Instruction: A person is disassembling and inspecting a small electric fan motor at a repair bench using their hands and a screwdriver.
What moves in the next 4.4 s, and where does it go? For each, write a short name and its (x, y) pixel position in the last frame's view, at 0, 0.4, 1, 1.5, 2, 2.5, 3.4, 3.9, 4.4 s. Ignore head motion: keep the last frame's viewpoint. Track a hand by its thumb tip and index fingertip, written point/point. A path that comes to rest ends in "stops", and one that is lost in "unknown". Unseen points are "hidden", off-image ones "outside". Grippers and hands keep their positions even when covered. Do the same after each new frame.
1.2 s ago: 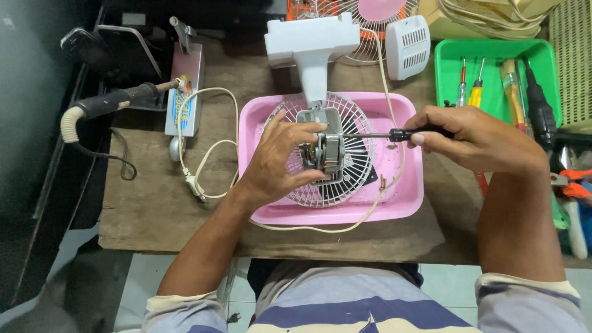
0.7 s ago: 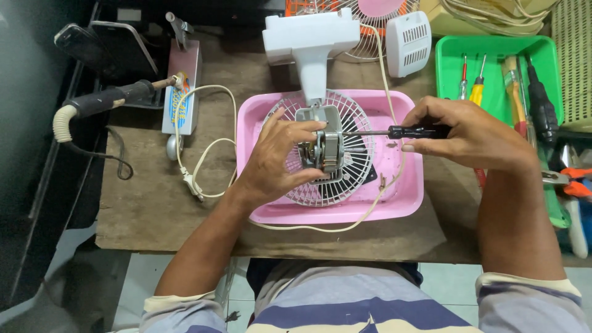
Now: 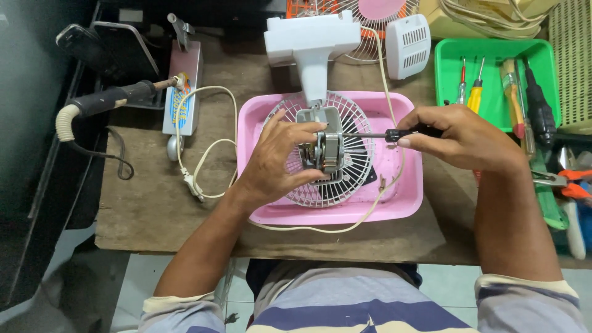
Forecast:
right hand: (403, 144)/(400, 139) (402, 153)/(400, 136) (404, 140)/(395, 139) (403, 135)/(395, 142) (400, 140)/(390, 142) (398, 143)/(388, 135) (392, 153)/(390, 136) stops

